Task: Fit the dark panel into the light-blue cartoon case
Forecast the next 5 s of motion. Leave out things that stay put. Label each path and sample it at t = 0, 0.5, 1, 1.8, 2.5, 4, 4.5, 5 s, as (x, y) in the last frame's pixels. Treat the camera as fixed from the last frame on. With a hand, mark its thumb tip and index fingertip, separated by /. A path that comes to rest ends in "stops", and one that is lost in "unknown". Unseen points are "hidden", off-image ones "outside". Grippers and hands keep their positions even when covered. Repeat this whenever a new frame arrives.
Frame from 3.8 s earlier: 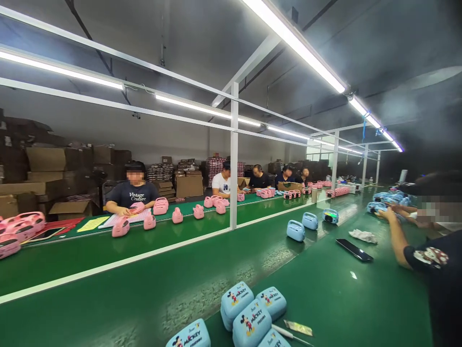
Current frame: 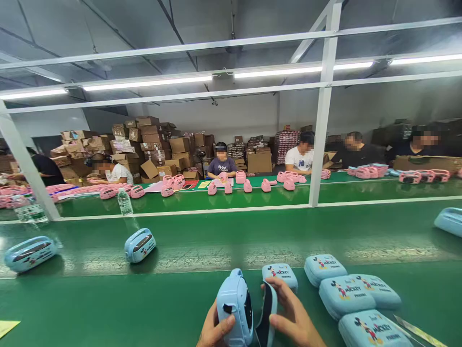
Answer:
light-blue speaker case with handle: (235, 308) (243, 316) (244, 320) (253, 323) (251, 334) (256, 332) (249, 343) (248, 346)
cover panel with dark inside and blue Mickey front: (266, 314) (259, 318) (262, 326) (244, 322) outside (252, 334) outside outside
left hand: (232, 318)/(234, 293) (241, 338)/(243, 289) (242, 340)/(247, 302) (231, 302)/(249, 309) outside/(240, 304) (240, 311)/(252, 310) (250, 328)/(249, 306) (256, 337)/(242, 301)
right hand: (274, 320)/(266, 283) (258, 346)/(255, 298) outside/(256, 299) (265, 340)/(256, 305) outside/(265, 300) outside/(260, 301) outside/(257, 315) outside/(257, 314)

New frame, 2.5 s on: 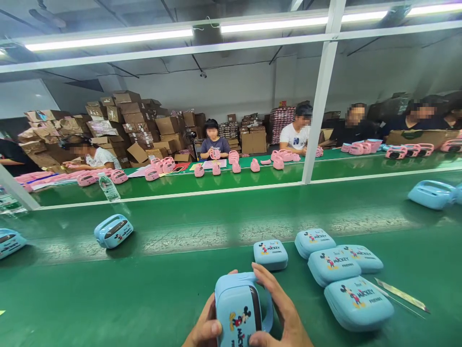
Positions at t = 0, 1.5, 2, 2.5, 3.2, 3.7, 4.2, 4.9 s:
light-blue speaker case with handle: (240, 307) (246, 302) (238, 314) (236, 318) (236, 319) (234, 321) (235, 294) (244, 301)
cover panel with dark inside and blue Mickey front: (238, 317) (242, 304) (253, 318) (252, 321) (253, 324) (251, 326) (234, 302) (243, 324)
left hand: (217, 325)/(230, 279) (229, 287)/(242, 283) (239, 302)/(239, 281) (244, 311)/(232, 277) (248, 313)/(232, 279) (246, 311)/(232, 282) (227, 300)/(219, 270) (241, 315)/(237, 276)
right hand: (252, 344)/(254, 276) (249, 346)/(248, 277) outside/(245, 290) outside/(245, 290) outside/(246, 294) outside/(243, 292) (254, 317)/(250, 270) (252, 323)/(246, 282)

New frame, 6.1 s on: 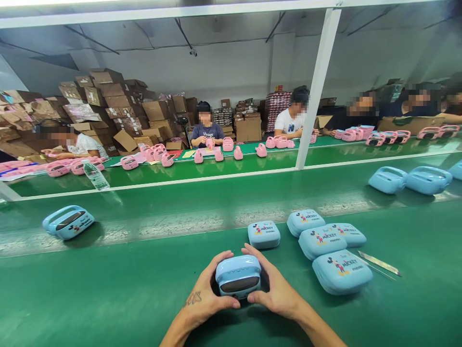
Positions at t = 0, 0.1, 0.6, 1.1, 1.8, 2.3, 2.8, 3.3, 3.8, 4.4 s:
light-blue speaker case with handle: (238, 277) (238, 278) (238, 277) (244, 282) (244, 285) (244, 275) (239, 275) stops
cover panel with dark inside and blue Mickey front: (240, 294) (240, 296) (240, 295) (241, 292) (235, 294) (251, 290) (244, 290) (242, 291) (241, 293) (252, 287)
left hand: (239, 309)/(231, 256) (239, 310)/(231, 255) (238, 312)/(231, 255) (231, 290)/(238, 263) (228, 277)/(239, 274) (247, 290)/(234, 264) (236, 293)/(231, 263) (211, 259)/(212, 259) (217, 263)/(220, 257) (252, 315)/(228, 255)
right hand: (247, 303)/(245, 249) (247, 303)/(245, 249) (255, 281)/(247, 249) (264, 260)/(246, 259) (261, 264)/(244, 258) (263, 263)/(253, 247) unknown

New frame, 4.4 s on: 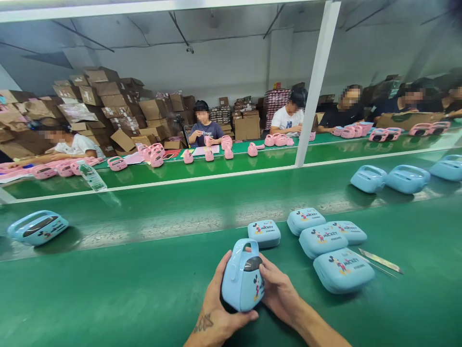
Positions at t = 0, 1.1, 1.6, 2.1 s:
light-blue speaker case with handle: (241, 278) (239, 280) (238, 276) (237, 266)
cover panel with dark inside and blue Mickey front: (253, 287) (250, 291) (247, 287) (239, 277)
left hand: (253, 316)/(228, 255) (245, 314)/(223, 260) (245, 306)/(223, 256) (238, 292)/(221, 249)
right hand: (260, 266)/(246, 252) (258, 269)/(252, 238) (259, 260)/(252, 240) (259, 262)/(253, 243)

